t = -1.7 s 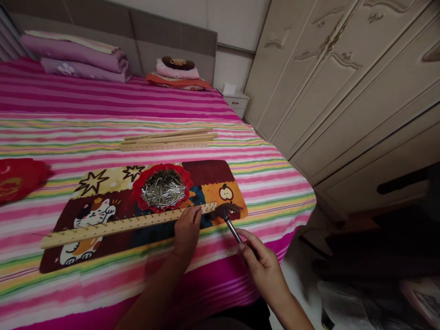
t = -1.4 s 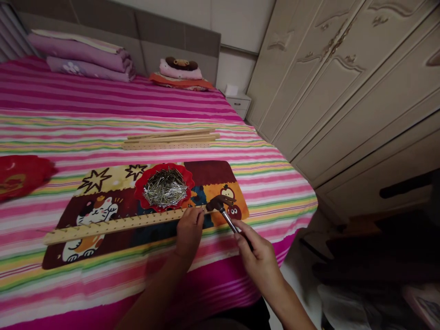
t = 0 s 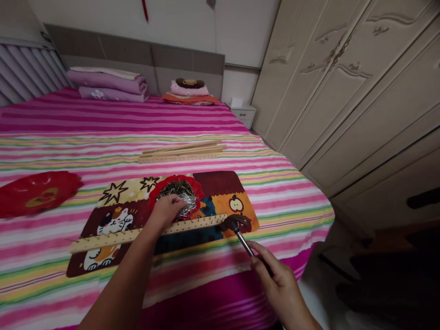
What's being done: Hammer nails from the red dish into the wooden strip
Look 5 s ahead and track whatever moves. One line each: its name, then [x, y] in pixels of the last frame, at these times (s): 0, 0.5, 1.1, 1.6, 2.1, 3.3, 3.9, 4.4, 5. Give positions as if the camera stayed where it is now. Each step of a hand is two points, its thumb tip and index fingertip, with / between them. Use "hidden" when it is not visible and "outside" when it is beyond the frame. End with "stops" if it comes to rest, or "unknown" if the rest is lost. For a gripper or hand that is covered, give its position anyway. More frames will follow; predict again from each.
claw hammer: [245, 243] [246, 245] [247, 247] [243, 244] [228, 236] [245, 246] [246, 250] [244, 249] [229, 236]
small metal nail: [185, 203] [200, 218] [205, 219] [207, 222] [206, 222] hidden hidden hidden hidden
small metal nail: hidden hidden hidden hidden hidden [183, 195] [200, 220] stops
left hand: [186, 202]/[183, 207] [200, 218]/[197, 217] [204, 221]/[205, 218] [206, 223]/[208, 223] [205, 224]/[208, 224] [183, 197]/[182, 198] [202, 221]/[200, 221] [200, 221]/[199, 221] [202, 224]/[203, 222]
right hand: [252, 258]/[247, 241] [255, 258]/[248, 242] [256, 261]/[248, 245] [252, 258]/[244, 242] [238, 248]/[228, 231] [253, 260]/[247, 244] [255, 263]/[247, 247] [253, 263]/[246, 247] [238, 247]/[229, 232]

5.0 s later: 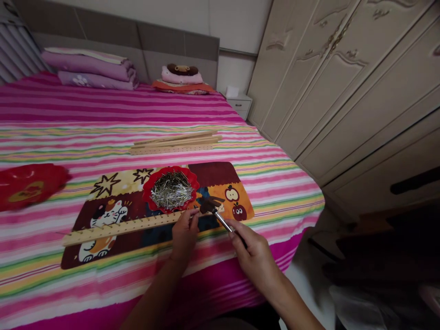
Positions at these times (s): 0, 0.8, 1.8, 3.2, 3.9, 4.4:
claw hammer: [224, 224] [236, 231] [233, 239] [236, 238] [211, 224] [232, 233]
left hand: [198, 214]/[199, 212] [171, 200]/[173, 198] [171, 197]/[174, 196] [190, 214]/[190, 214] [190, 217]/[193, 215] [175, 205]/[177, 203]
right hand: [234, 234]/[224, 220] [245, 245]/[240, 230] [242, 252]/[234, 236] [244, 251]/[237, 236] [222, 235]/[210, 221] [241, 245]/[235, 230]

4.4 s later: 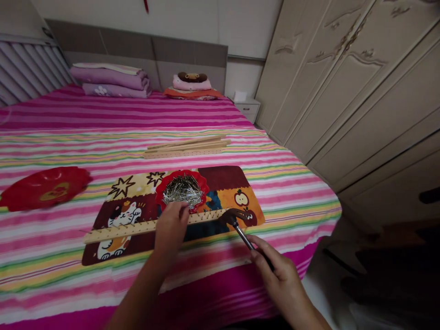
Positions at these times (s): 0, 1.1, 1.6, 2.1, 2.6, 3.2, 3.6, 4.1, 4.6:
claw hammer: [244, 238] [241, 246] [240, 246] [241, 249] [239, 247] [217, 237] [243, 241] [242, 244] [239, 247]
small metal nail: hidden [177, 197] [192, 211] [196, 216] [196, 220] [193, 219] hidden hidden hidden
left hand: [187, 209]/[188, 206] [179, 197]/[178, 194] [194, 212]/[192, 209] [196, 218]/[195, 216] [195, 222]/[197, 222] [194, 223]/[197, 225] [183, 208]/[186, 206] [185, 202]/[187, 206] [184, 213]/[185, 207]
right hand: [254, 252]/[247, 236] [249, 258]/[242, 242] [249, 259]/[241, 244] [250, 261]/[242, 246] [247, 256]/[239, 243] [227, 247]/[215, 233] [253, 255]/[245, 237] [250, 256]/[243, 241] [248, 259]/[240, 244]

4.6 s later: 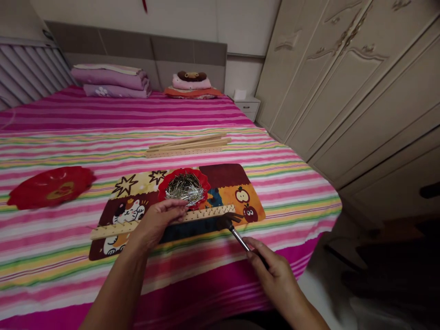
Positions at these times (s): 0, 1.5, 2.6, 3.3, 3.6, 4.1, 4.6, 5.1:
claw hammer: [241, 240] [209, 226] [237, 238] [234, 241] [233, 242] [218, 232] [212, 229] [236, 238]
small metal nail: [187, 206] [189, 216] hidden hidden hidden hidden hidden hidden
small metal nail: hidden hidden [179, 199] [183, 218] [184, 217] [186, 219] [186, 216] hidden
left hand: [186, 208]/[188, 203] [190, 219]/[193, 220] [181, 199]/[179, 200] [185, 219]/[183, 218] [184, 218]/[183, 217] [185, 220]/[187, 220] [184, 221]/[186, 221] [179, 200]/[182, 199]
right hand: [249, 252]/[241, 237] [220, 235]/[208, 221] [246, 248]/[238, 235] [244, 254]/[235, 239] [242, 253]/[233, 240] [227, 241]/[217, 229] [223, 241]/[212, 227] [245, 249]/[237, 235]

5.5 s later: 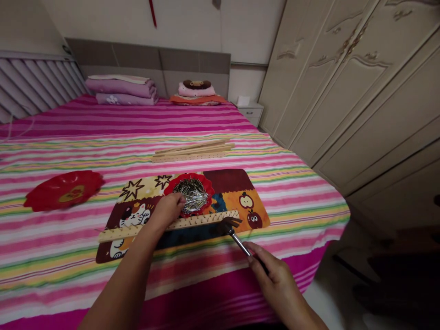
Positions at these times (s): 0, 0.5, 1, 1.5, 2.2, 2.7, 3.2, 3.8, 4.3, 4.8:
claw hammer: [241, 246] [238, 249] [237, 249] [235, 250] [203, 235] [241, 240] [242, 242] [236, 249] [234, 250] [230, 252]
small metal nail: [184, 200] [178, 218] [180, 223] [184, 222] [182, 223] hidden hidden hidden hidden hidden
left hand: [183, 203]/[184, 206] [178, 220]/[179, 218] [182, 224]/[181, 222] [184, 223]/[184, 222] [182, 227]/[185, 226] [182, 207]/[185, 206] [183, 204]/[185, 208] [173, 226]/[173, 220] [176, 224]/[176, 222] [179, 224]/[181, 222]
right hand: [251, 256]/[242, 243] [247, 260]/[239, 247] [247, 261]/[238, 247] [245, 262]/[235, 248] [214, 243]/[201, 231] [252, 253]/[244, 238] [253, 255]/[244, 241] [246, 261]/[238, 248] [244, 262]/[234, 249] [241, 263]/[231, 250]

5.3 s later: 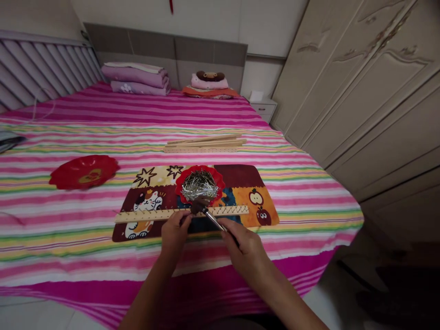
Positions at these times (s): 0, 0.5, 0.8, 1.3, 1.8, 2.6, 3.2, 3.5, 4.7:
claw hammer: [216, 223] [236, 225] [253, 232] [252, 234] [247, 240] [244, 241] [242, 241] [242, 242] [200, 223]
small metal nail: hidden hidden hidden hidden [187, 190] [180, 225] [181, 214] stops
left hand: [190, 215]/[191, 215] [190, 216]/[190, 214] [196, 199]/[198, 199] [198, 195]/[198, 198] [188, 191]/[186, 190] [183, 228]/[182, 224] [183, 215]/[179, 214] [184, 213]/[182, 213] [181, 218]/[183, 219]
right hand: [226, 232]/[214, 219] [246, 237]/[238, 223] [263, 242]/[254, 229] [262, 245]/[253, 233] [255, 250]/[247, 238] [253, 253]/[245, 240] [252, 251]/[244, 240] [251, 252]/[242, 240] [210, 231]/[199, 219]

